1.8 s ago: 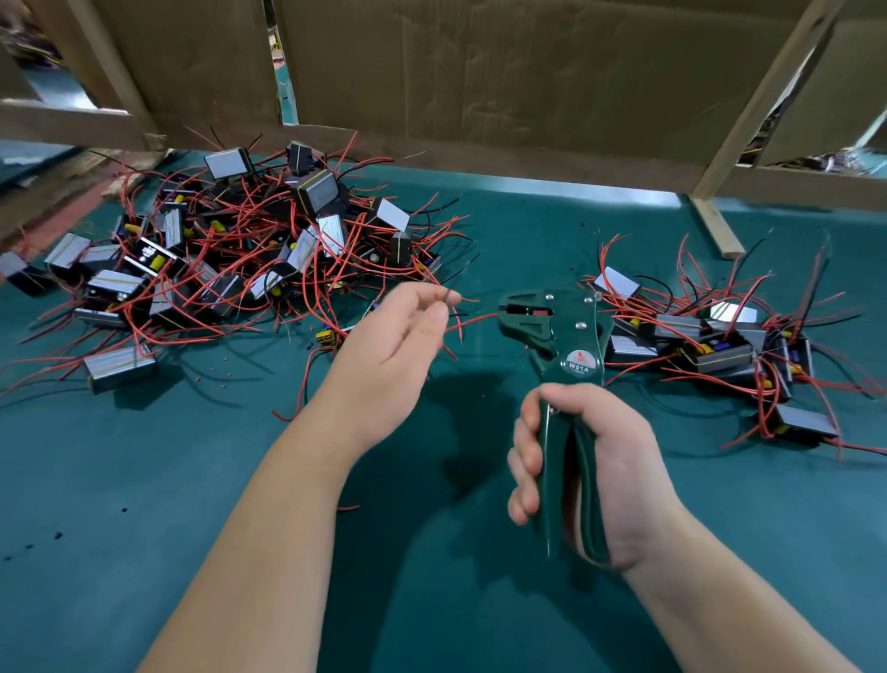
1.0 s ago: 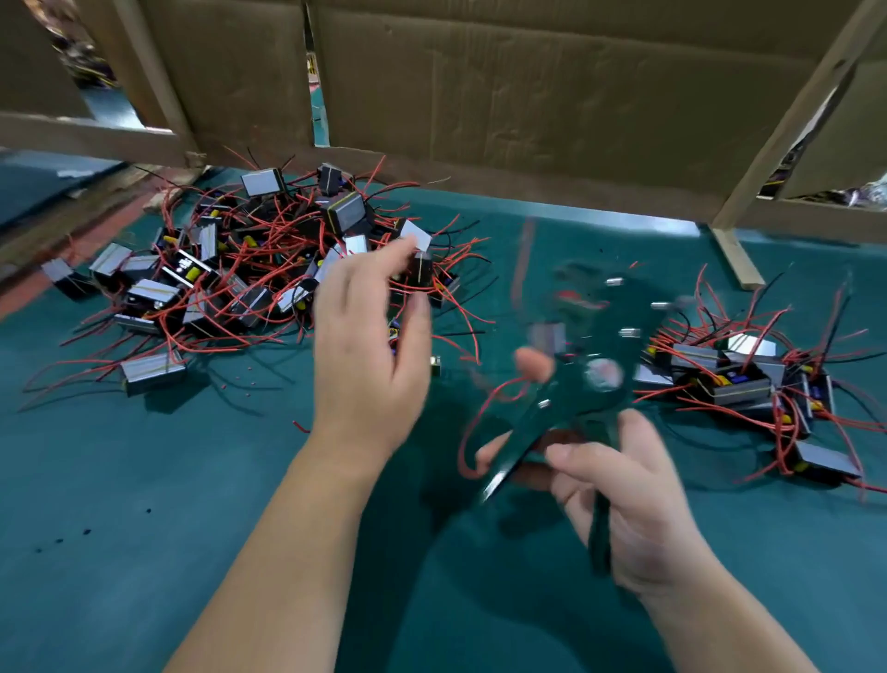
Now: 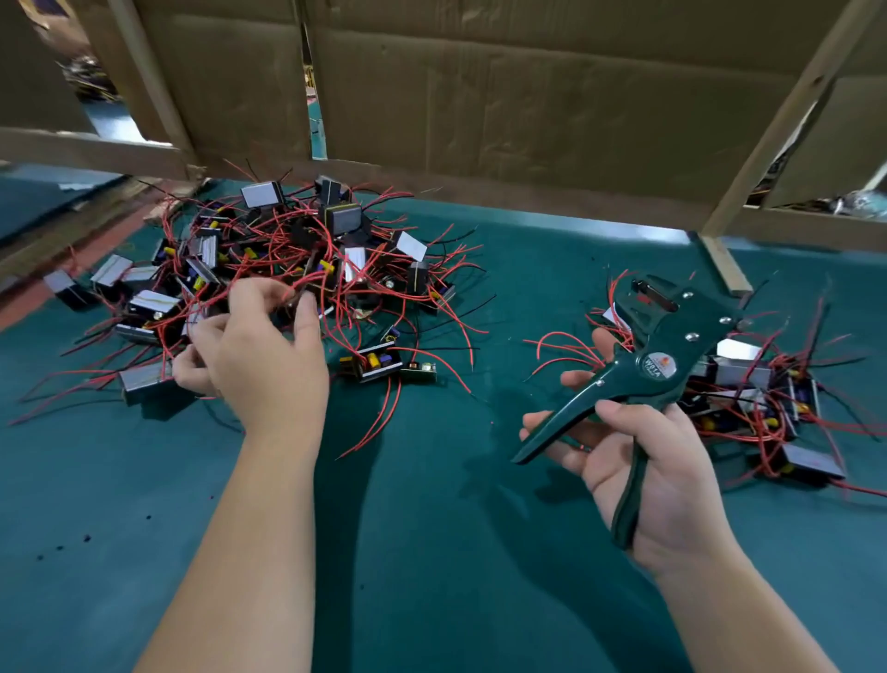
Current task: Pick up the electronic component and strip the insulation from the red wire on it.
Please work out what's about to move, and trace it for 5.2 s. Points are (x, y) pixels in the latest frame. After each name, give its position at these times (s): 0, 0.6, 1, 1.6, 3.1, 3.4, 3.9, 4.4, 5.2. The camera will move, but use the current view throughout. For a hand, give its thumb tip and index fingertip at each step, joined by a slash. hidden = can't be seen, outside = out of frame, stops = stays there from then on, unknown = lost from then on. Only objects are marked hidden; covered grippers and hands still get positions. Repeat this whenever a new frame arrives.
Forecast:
green wire stripper: (649, 372) (645, 372) (643, 372) (599, 379) (554, 418) (555, 417) (571, 399) (542, 415) (550, 415)
electronic component with red wires: (284, 314) (319, 339) (265, 272) (476, 390) hidden hidden hidden hidden hidden
left hand: (301, 288)/(281, 291) (330, 337)/(322, 323) (280, 261)/(234, 246) (483, 337)/(487, 358) (467, 355)/(465, 375) (469, 355)/(468, 372) (449, 331)/(452, 346) (468, 340)/(468, 347) (466, 341)/(468, 351)
right hand: (591, 411)/(582, 340) (589, 414)/(575, 343) (590, 412)/(572, 342) (572, 425)/(522, 359) (532, 469)/(501, 465) (526, 476)/(505, 470) (567, 426)/(509, 427) (524, 469)/(473, 458) (523, 469)/(491, 465)

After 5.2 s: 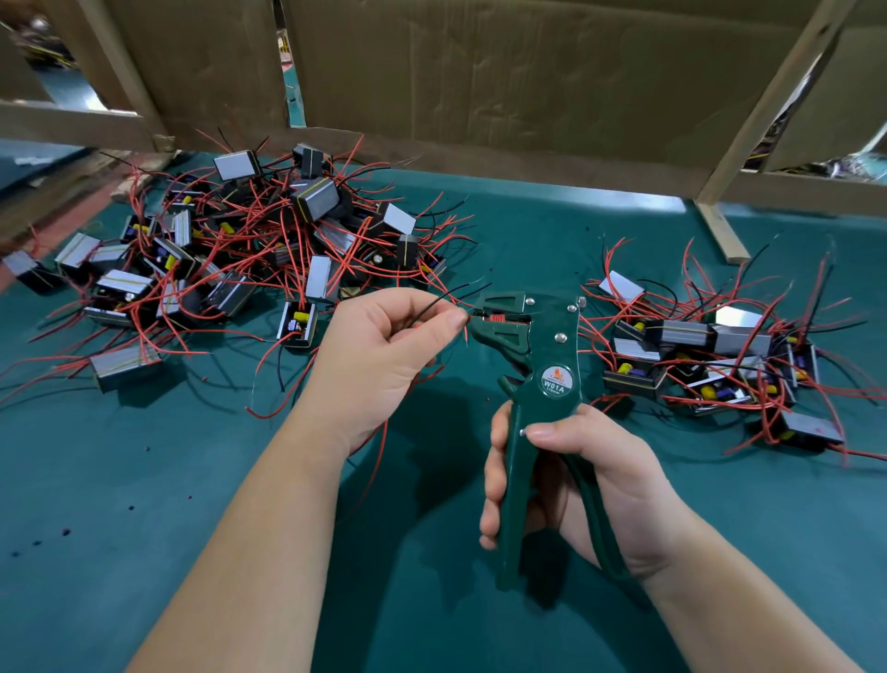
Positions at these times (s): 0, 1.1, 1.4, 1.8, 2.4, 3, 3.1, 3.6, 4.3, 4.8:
green wire stripper: (550, 389) (534, 388) (599, 349) (697, 329) (651, 341) (674, 340) (683, 340) (743, 327) (590, 330) (622, 333)
electronic component with red wires: hidden (458, 348) (526, 301) (634, 377) (639, 381) stops
electronic component with red wires: (297, 323) (297, 323) (297, 323) (292, 291) (286, 239) (462, 361) (473, 374) (362, 318) (378, 308) (454, 327)
left hand: (459, 315)/(462, 324) (429, 277)/(459, 281) (397, 285)/(417, 264) (327, 316)/(282, 269) (295, 238)/(219, 211) (480, 335)/(484, 342) (495, 343)/(491, 353) (367, 269)/(353, 284) (364, 249)/(397, 268) (429, 281)/(429, 281)
right hand: (524, 445)/(489, 442) (524, 439)/(428, 408) (553, 408)/(506, 337) (639, 360)/(631, 342) (644, 353)/(569, 321) (655, 347)/(613, 332) (659, 349)/(621, 339) (702, 333)/(674, 334) (538, 360)/(547, 349) (602, 366)/(542, 319)

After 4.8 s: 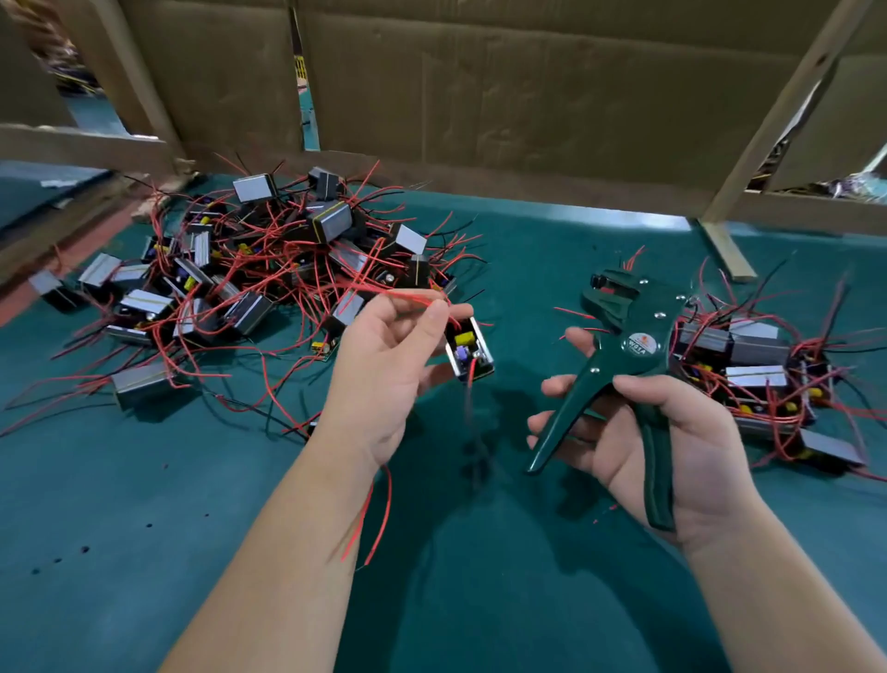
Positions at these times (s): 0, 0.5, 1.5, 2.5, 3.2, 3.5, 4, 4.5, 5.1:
green wire stripper: (633, 354) (556, 391) (578, 374) (591, 373) (568, 399) (568, 400) (603, 370) (546, 403) (546, 409)
electronic component with red wires: (468, 348) (465, 357) hidden (438, 395) (442, 392) (444, 391) (447, 389) (445, 384) (454, 378)
left hand: (443, 302)/(442, 302) (445, 320)/(434, 318) (497, 387)/(520, 390) (461, 304)/(455, 323) (482, 327)/(490, 336) (481, 325)/(486, 332) (469, 330)/(474, 348) (464, 327)/(465, 348) (462, 340)/(471, 344)
right hand: (614, 387)/(554, 339) (573, 442)/(456, 409) (567, 420)/(503, 400) (573, 407)/(511, 390) (534, 452)/(505, 449) (537, 448)/(509, 452) (588, 398)/(528, 396) (539, 461)/(474, 454) (526, 462)/(488, 466)

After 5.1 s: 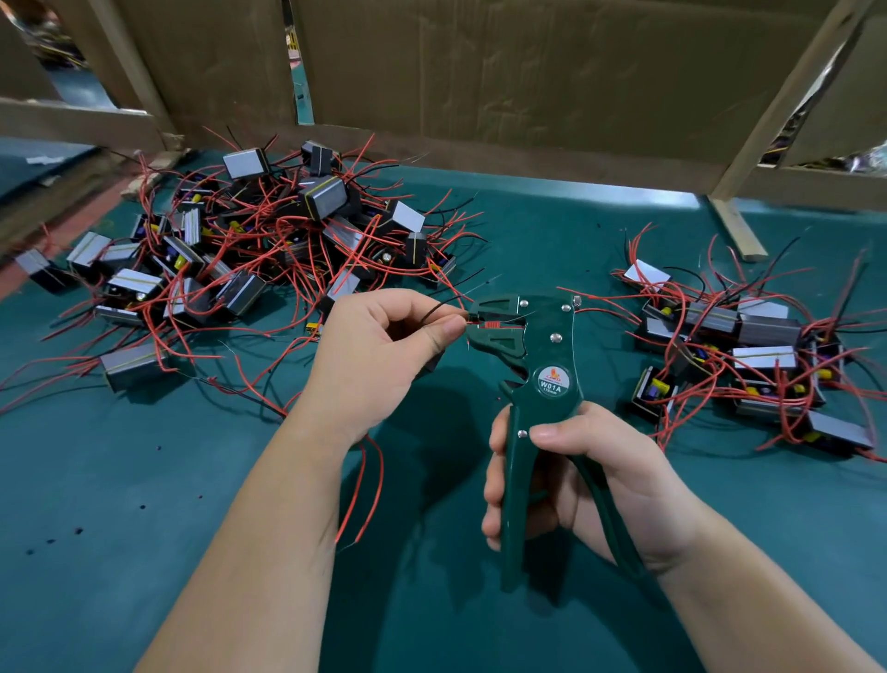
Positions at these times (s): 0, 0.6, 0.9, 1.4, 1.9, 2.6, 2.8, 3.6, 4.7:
green wire stripper: (546, 390) (635, 350) (573, 360) (572, 356) (708, 310) (743, 321) (734, 317) (699, 321) (683, 324)
electronic component with red wires: (450, 359) (459, 352) (463, 349) (518, 324) (645, 266) hidden hidden hidden hidden
electronic component with red wires: (308, 418) (308, 418) (308, 418) (308, 418) (308, 418) (308, 418) (308, 418) (466, 230) (447, 307)
left hand: (461, 320)/(469, 324) (476, 343)/(475, 359) (459, 293)/(474, 294) (389, 268)/(413, 264) (384, 289)/(417, 292) (362, 304)/(372, 283) (369, 333)/(410, 303) (437, 211)/(485, 261) (487, 287)/(483, 294)
right hand: (525, 445)/(486, 449) (598, 364)/(553, 362) (555, 420)/(478, 386) (536, 427)/(485, 360) (729, 345)/(630, 283) (676, 346)/(666, 276) (667, 345)/(653, 274) (655, 352)/(608, 311) (676, 358)/(574, 309)

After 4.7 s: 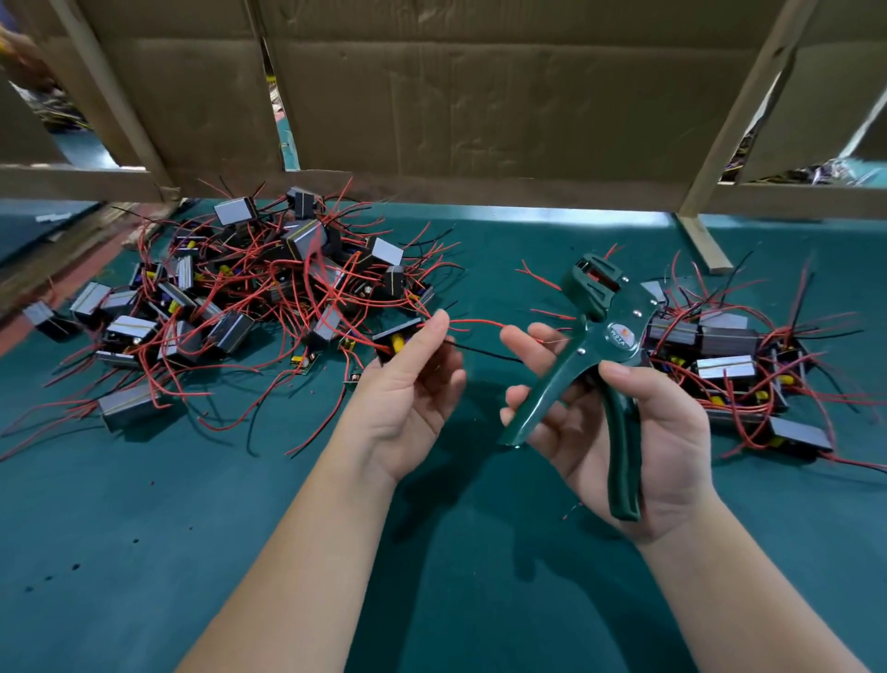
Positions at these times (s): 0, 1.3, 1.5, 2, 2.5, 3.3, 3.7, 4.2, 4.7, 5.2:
green wire stripper: (613, 344) (519, 387) (530, 389) (537, 393) (534, 392) (581, 364) (500, 401) (509, 403) stops
electronic component with red wires: (399, 340) (340, 320) (338, 312) (335, 308) (336, 308) (362, 318) (328, 316) (345, 310) stops
left hand: (447, 317)/(449, 322) (408, 303)/(403, 303) (414, 299)/(412, 303) (415, 300)/(413, 301) (414, 304)/(406, 304) (429, 311)/(429, 306) (413, 308)/(397, 296) (425, 312)/(367, 282) (414, 306)/(351, 280) (419, 305)/(355, 278)
right hand: (603, 376)/(523, 334) (497, 438)/(450, 423) (501, 444)/(460, 432) (498, 447)/(468, 437) (498, 449)/(468, 438) (552, 392)/(509, 389) (475, 459)/(436, 444) (472, 456)/(447, 443) (485, 453)/(451, 439) (475, 459)/(452, 445)

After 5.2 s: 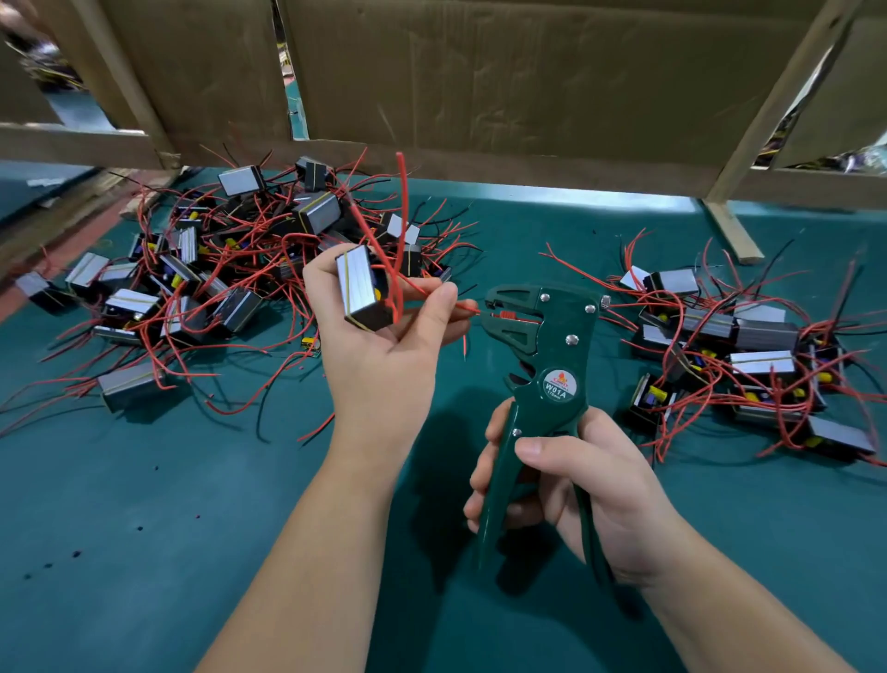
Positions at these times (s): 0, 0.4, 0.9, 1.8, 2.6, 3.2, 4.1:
green wire stripper: (553, 393) (549, 397) (552, 396) (593, 376) (620, 356) (753, 321) (716, 364)
electronic component with red wires: (364, 287) (363, 288) (359, 288) (389, 297) (502, 336) hidden hidden
electronic component with red wires: (339, 310) (339, 310) (339, 310) (339, 310) (339, 310) (350, 320) (459, 305)
left hand: (446, 286)/(381, 255) (447, 290)/(382, 259) (443, 288)/(379, 263) (464, 298)/(416, 272) (547, 349)/(557, 339) (356, 322)/(354, 300) (447, 315)/(454, 281)
right hand: (510, 456)/(481, 438) (508, 460)/(479, 440) (508, 457)/(481, 444) (538, 405)/(534, 433) (591, 398)/(506, 327) (658, 347)/(668, 306) (607, 395)/(608, 344)

